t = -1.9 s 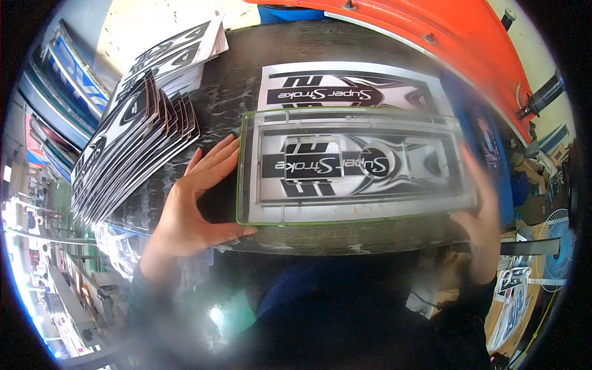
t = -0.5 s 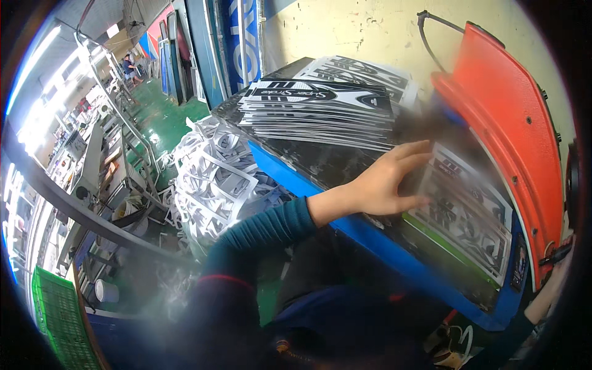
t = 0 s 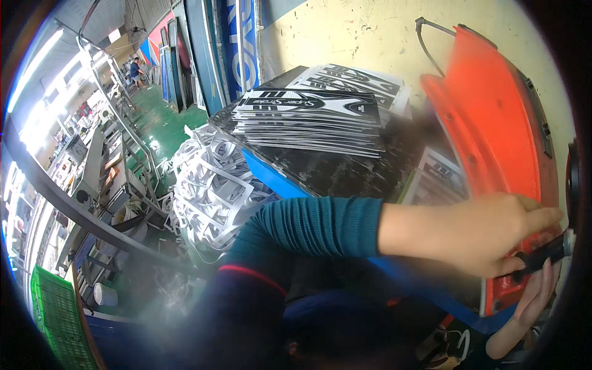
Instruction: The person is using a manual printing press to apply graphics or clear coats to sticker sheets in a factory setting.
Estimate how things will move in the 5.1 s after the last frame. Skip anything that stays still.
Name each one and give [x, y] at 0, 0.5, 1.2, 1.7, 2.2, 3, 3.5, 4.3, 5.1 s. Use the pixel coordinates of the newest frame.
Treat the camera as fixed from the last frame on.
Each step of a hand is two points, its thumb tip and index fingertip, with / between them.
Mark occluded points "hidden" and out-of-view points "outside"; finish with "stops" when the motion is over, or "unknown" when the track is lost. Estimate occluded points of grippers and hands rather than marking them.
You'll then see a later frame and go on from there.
clear cutting die with green edge: [433, 192] [433, 192] [433, 192] [433, 192] [433, 192] [433, 192] [456, 231] [524, 208] [546, 227]
orange press swing head with handles: [500, 139] [504, 203] [484, 208] [475, 210] [492, 205] [516, 162] [519, 179] stops
black-and-white SuperStroke cutout: hidden hidden hidden hidden hidden hidden hidden [447, 237] [406, 86]
left hand: [515, 266]/[546, 215] [490, 184]/[503, 144] [414, 124]/[402, 89] [388, 132]/[379, 94] [386, 240]/[398, 169] [389, 239]/[402, 184] [395, 232]/[407, 176] [422, 202]/[428, 182] [328, 86]/[330, 86]

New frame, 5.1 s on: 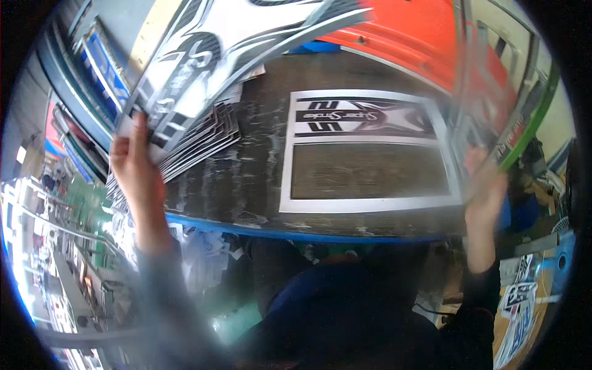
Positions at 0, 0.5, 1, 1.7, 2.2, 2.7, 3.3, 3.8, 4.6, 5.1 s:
clear cutting die with green edge: [500, 102] [501, 96] [487, 98] [364, 152] [361, 161] [362, 160] [363, 164] [369, 168] [364, 170] [369, 165]
white-bordered printed sticker sheet: [365, 142] [365, 142] [380, 165] [370, 197] stops
black-and-white SuperStroke cutout: [217, 51] [167, 113] [167, 113] [167, 113] [167, 113] [167, 113] hidden hidden hidden hidden
left hand: [134, 122]/[138, 118] [161, 111]/[139, 90] [362, 199]/[366, 148] [289, 206]/[279, 127] [281, 204]/[281, 136] [281, 206]/[280, 137] [274, 205]/[278, 142] [277, 206]/[270, 144] [277, 208]/[266, 142] [270, 202]/[277, 142]
right hand: [503, 177]/[477, 149] [505, 180]/[481, 155] [495, 169]/[499, 140] [409, 195]/[425, 154] [407, 203]/[419, 163] [402, 200]/[418, 163] [424, 199]/[432, 133] [433, 199]/[446, 139] unknown

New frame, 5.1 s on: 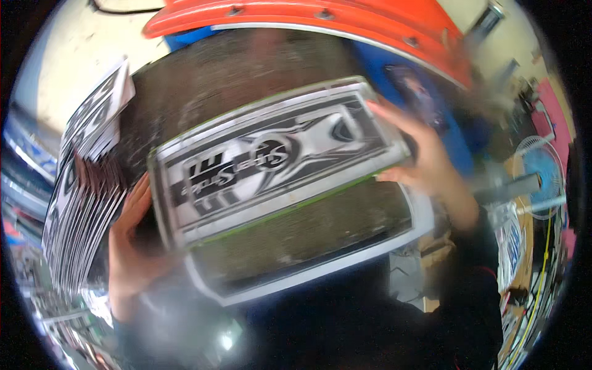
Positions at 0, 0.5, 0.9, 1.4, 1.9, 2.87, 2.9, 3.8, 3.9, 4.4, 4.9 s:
orange press swing head with handles: [328, 13] [328, 13] [328, 13] [328, 13] outside [385, 110] [340, 106] [233, 145] [229, 144] [362, 106] [304, 26]
left hand: [180, 252]/[157, 183] [186, 255]/[156, 182] [186, 254]/[156, 182] [166, 236]/[144, 187] [145, 236]/[126, 176] unknown
right hand: [378, 180]/[372, 106] [381, 180]/[378, 102] [380, 179]/[377, 102] [480, 44]/[487, 31] [474, 4]/[471, 11] unknown

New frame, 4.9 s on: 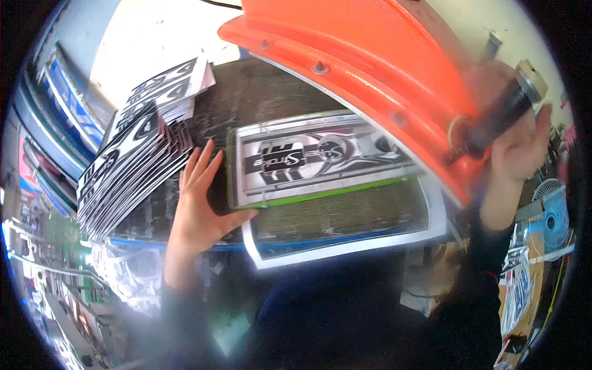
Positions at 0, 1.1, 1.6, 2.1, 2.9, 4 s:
clear cutting die with green edge: [324, 159] [320, 157] [315, 93] [419, 75] [442, 76] [455, 47]
orange press swing head with handles: [370, 65] [321, 7] stops
white-bordered printed sticker sheet: [335, 190] [335, 190] [335, 190] [335, 190] [335, 190] [282, 153]
black-and-white SuperStroke cutout: hidden hidden [317, 161] [328, 156] [280, 123] [93, 180]
left hand: [248, 217]/[220, 153] [253, 216]/[220, 150] [256, 153]/[243, 123] [268, 168]/[258, 145] [207, 159]/[207, 153] [144, 116]/[159, 113]
right hand: [532, 93]/[503, 64] [379, 192]/[380, 147] [392, 173]/[399, 137] [440, 148]/[416, 122] [451, 140]/[422, 120] [466, 150]/[448, 126]

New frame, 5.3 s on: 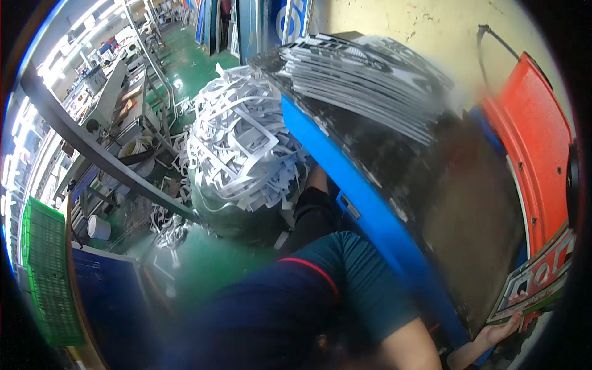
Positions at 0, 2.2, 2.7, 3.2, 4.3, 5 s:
clear cutting die with green edge: [536, 277] [527, 296] [528, 297] [527, 295] [555, 272] [546, 282]
white-bordered printed sticker sheet: [407, 57] hidden hidden hidden [415, 68] [466, 53]

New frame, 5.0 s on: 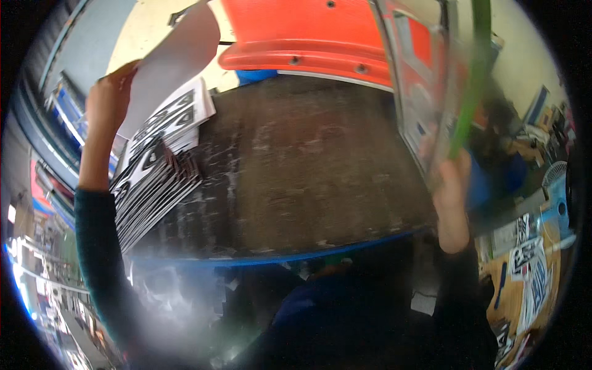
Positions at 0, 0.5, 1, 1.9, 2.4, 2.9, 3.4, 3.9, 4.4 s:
clear cutting die with green edge: [439, 83] [452, 93] [321, 134] [303, 186] [304, 187] [307, 189] [332, 184] stops
white-bordered printed sticker sheet: [171, 65] [320, 159] stops
left hand: [133, 77]/[138, 69] [298, 220]/[327, 196] [264, 217]/[243, 168] [249, 248]/[227, 185] [248, 249]/[229, 186] [244, 249]/[227, 187] [250, 247]/[227, 194] [248, 247]/[224, 193] [247, 247]/[222, 193]
right hand: [444, 157]/[427, 137] [465, 154]/[456, 128] [392, 186]/[405, 142] [360, 220]/[369, 174] [362, 221]/[369, 177] [378, 216]/[375, 154] [399, 207]/[399, 141] [400, 211]/[399, 143] [400, 212]/[400, 144]

